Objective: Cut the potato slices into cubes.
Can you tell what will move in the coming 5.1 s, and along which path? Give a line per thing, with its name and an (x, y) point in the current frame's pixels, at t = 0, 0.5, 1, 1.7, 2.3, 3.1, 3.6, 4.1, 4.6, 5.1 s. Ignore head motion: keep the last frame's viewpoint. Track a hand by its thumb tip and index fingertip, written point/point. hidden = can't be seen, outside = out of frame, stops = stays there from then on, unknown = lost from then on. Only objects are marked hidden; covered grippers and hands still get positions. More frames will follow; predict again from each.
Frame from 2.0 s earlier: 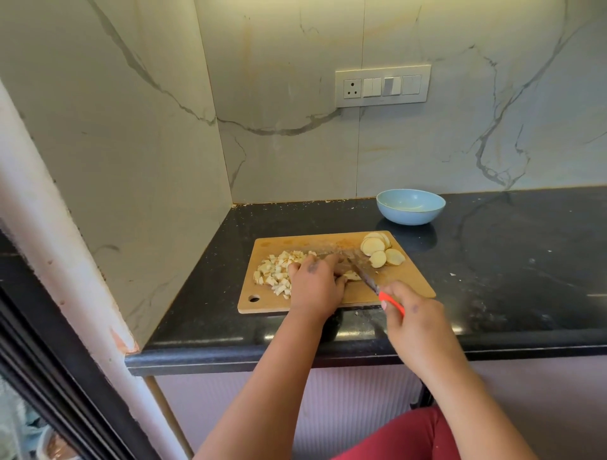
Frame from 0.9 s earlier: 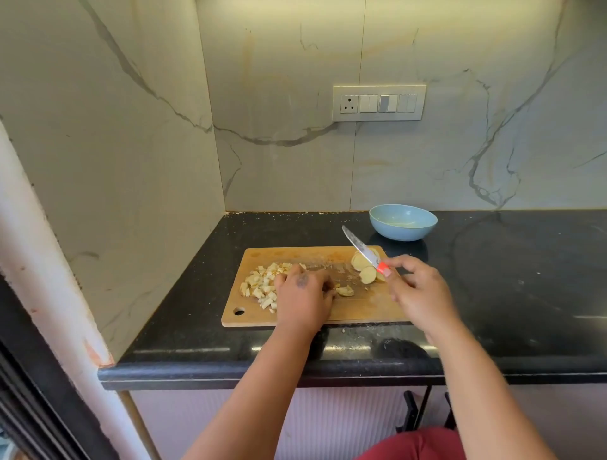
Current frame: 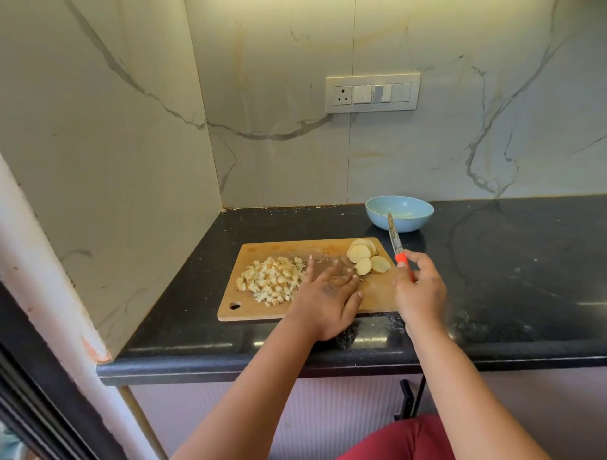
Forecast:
knife with orange-red handle: (398, 250) (395, 252) (394, 251) (393, 250) (392, 249) (390, 254) (357, 297) (348, 289) (366, 307) (349, 301)
small stack of potato slices: (363, 267) (363, 267) (363, 267) (364, 266) (341, 278) (339, 279) (336, 284) stops
left hand: (362, 291)/(358, 272) (316, 254)/(306, 234) (318, 252)/(322, 248) (365, 258)/(350, 249) (341, 268)/(337, 266) (335, 269)/(336, 263) (330, 278)/(330, 273) (330, 280)/(330, 282) (330, 278)/(329, 275) (325, 277)/(325, 277)
right hand: (403, 258)/(399, 250) (399, 260)/(399, 250) (398, 260)/(397, 251) (398, 258)/(397, 252) (396, 260)/(394, 250) (395, 265)/(392, 256) (362, 304)/(354, 300) (363, 304)/(348, 296) (383, 314)/(372, 310) (357, 311)/(349, 302)

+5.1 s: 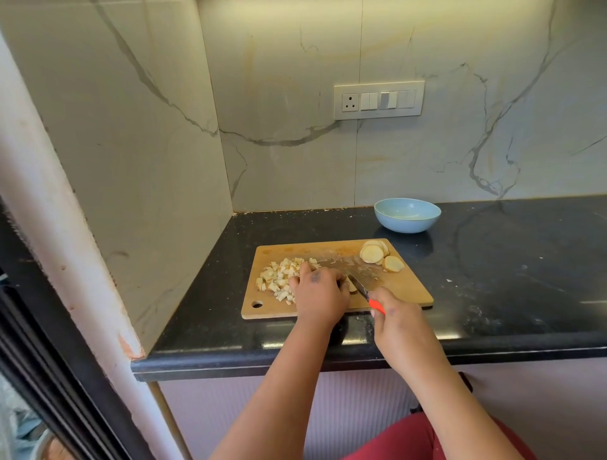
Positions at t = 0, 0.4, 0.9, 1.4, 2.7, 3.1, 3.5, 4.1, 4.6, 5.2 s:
knife with orange-red handle: (368, 298) (361, 288) (385, 305) (366, 299) (385, 260) (387, 259) (387, 261) (386, 281) (378, 293) (373, 295)
left hand: (343, 276)/(341, 277) (343, 276)/(344, 278) (343, 278)/(342, 276) (341, 275)/(341, 275) (336, 275)/(336, 271) (360, 275)/(342, 282) (363, 279)/(347, 271) (359, 279)/(354, 260) (360, 283)/(354, 274) (359, 284)/(355, 279)
right hand: (376, 307)/(368, 298) (384, 304)/(367, 297) (407, 317)/(393, 308) (373, 310)/(362, 298) (395, 266)/(386, 262) (398, 271)/(389, 262) (398, 271)/(388, 261) (396, 294)/(387, 286) (384, 309)/(379, 298) (388, 319)/(376, 305)

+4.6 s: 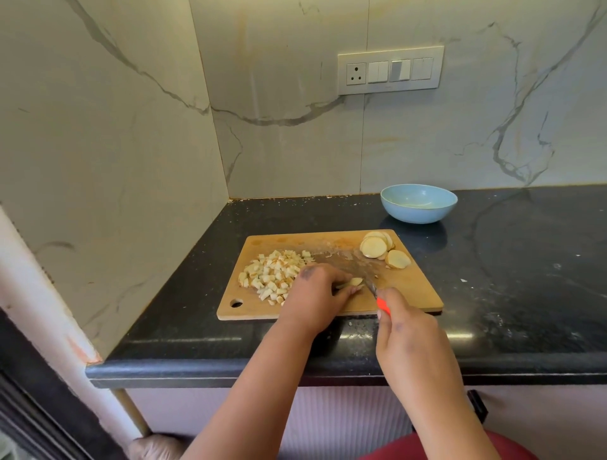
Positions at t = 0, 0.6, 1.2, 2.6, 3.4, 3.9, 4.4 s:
knife with orange-red handle: (376, 295) (370, 297) (373, 307) (361, 296) (373, 297) (366, 309) (356, 304)
left hand: (356, 282)/(350, 271) (355, 283)/(351, 277) (355, 283)/(350, 278) (349, 283)/(347, 281) (348, 284)/(343, 285) (341, 286)/(341, 283) (343, 284)/(341, 284)
right hand: (382, 315)/(376, 301) (386, 327)/(372, 309) (398, 324)/(375, 315) (376, 313)/(368, 312) (388, 312)/(380, 300) (377, 330)/(370, 319) (374, 323)/(358, 311)

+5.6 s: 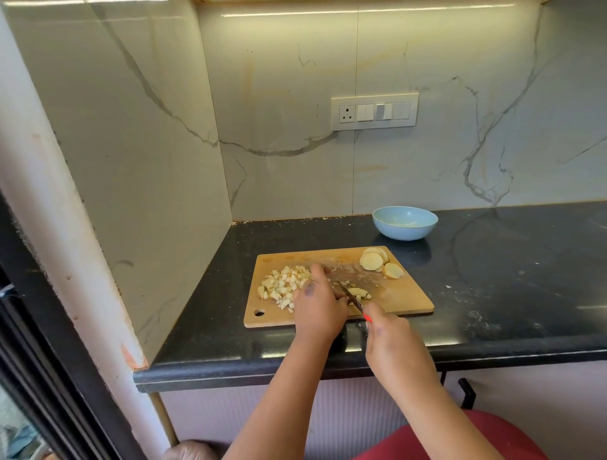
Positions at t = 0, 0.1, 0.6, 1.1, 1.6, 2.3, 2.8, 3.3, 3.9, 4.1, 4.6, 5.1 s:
knife with orange-red handle: (359, 308) (358, 307) (390, 287) (370, 298) (377, 301) (382, 325) (381, 248) (390, 257) (385, 261) (391, 256) (408, 247) (404, 248)
left hand: (341, 295)/(329, 271) (341, 295)/(329, 272) (340, 293)/(327, 269) (358, 295)/(348, 294) (348, 298)/(344, 301) (346, 299)/(341, 303) (327, 295)/(328, 295) (376, 293)/(362, 276) (320, 264)/(314, 258) (303, 242)/(298, 240) (343, 245)/(337, 254) (376, 265)/(375, 244)
right hand: (373, 323)/(362, 314) (372, 322)/(360, 313) (401, 291)/(394, 291) (382, 312)/(376, 308) (388, 316)/(382, 311) (399, 340)/(386, 332) (392, 260)/(386, 255) (396, 265)/(394, 262) (391, 269)/(389, 266) (396, 264)/(394, 261) (414, 253)/(412, 249) (411, 256)/(410, 252)

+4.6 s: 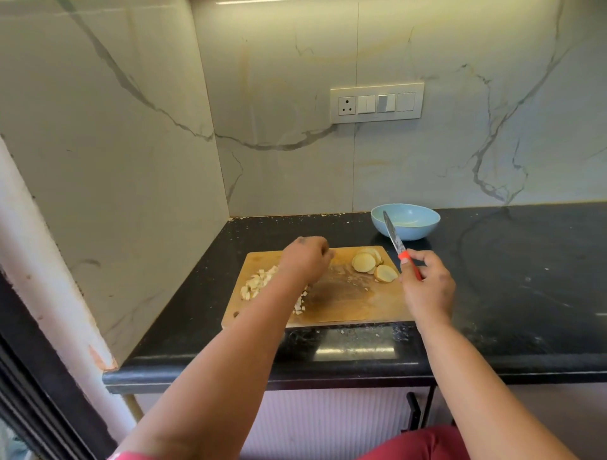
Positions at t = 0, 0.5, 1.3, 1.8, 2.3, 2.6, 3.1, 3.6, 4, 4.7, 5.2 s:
knife with orange-red handle: (400, 249) (396, 251) (379, 272) (376, 305) (377, 302) (369, 310) (366, 312) (362, 310) (355, 302) (372, 308) (362, 314)
stack of round potato slices: (363, 262) (370, 260) (344, 292) stops
left hand: (333, 246)/(326, 254) (368, 267)/(368, 245) (349, 281)/(344, 279) (344, 294)/(337, 283) (347, 296)/(337, 284) (341, 293)/(337, 281) (345, 294)/(339, 285) (344, 293)/(339, 284) (344, 294)/(339, 285) (341, 299)/(338, 291) (331, 296)/(338, 290)
right hand: (406, 256)/(404, 251) (403, 260)/(402, 254) (386, 286)/(381, 274) (383, 319)/(379, 303) (385, 316)/(380, 304) (377, 322)/(371, 312) (375, 322)/(367, 313) (370, 320)/(364, 314) (366, 317)/(354, 302) (382, 317)/(373, 305) (371, 323)/(362, 313)

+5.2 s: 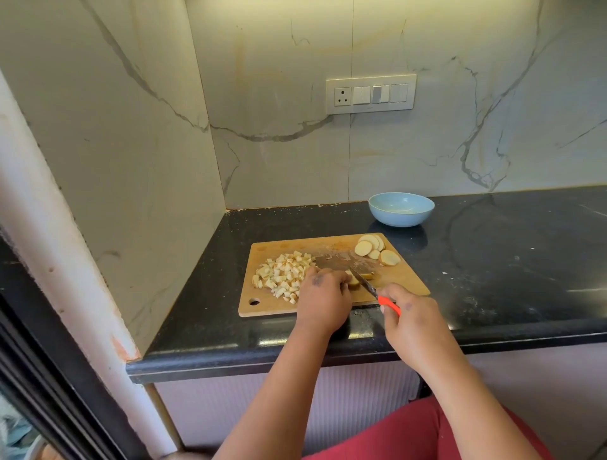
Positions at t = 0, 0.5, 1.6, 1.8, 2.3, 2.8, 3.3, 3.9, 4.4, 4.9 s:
knife with orange-red handle: (376, 294) (368, 291) (375, 295) (373, 292) (364, 289) (383, 299) (370, 298) (360, 287) (386, 302) (366, 300)
left hand: (342, 280)/(347, 275) (340, 281)/(346, 274) (342, 285)/(346, 277) (342, 285)/(346, 276) (341, 285)/(345, 279) (343, 284)/(346, 278) (339, 284)/(344, 276) (339, 284)/(344, 277) (341, 285)/(345, 277) (330, 286)/(340, 277)
right hand: (385, 302)/(375, 294) (378, 300)/(367, 291) (384, 302)/(374, 292) (381, 303)/(371, 291) (375, 300)/(362, 290) (402, 308)/(387, 297) (377, 302)/(367, 293) (374, 303)/(358, 281) (403, 308)/(387, 299) (374, 304)/(363, 292)

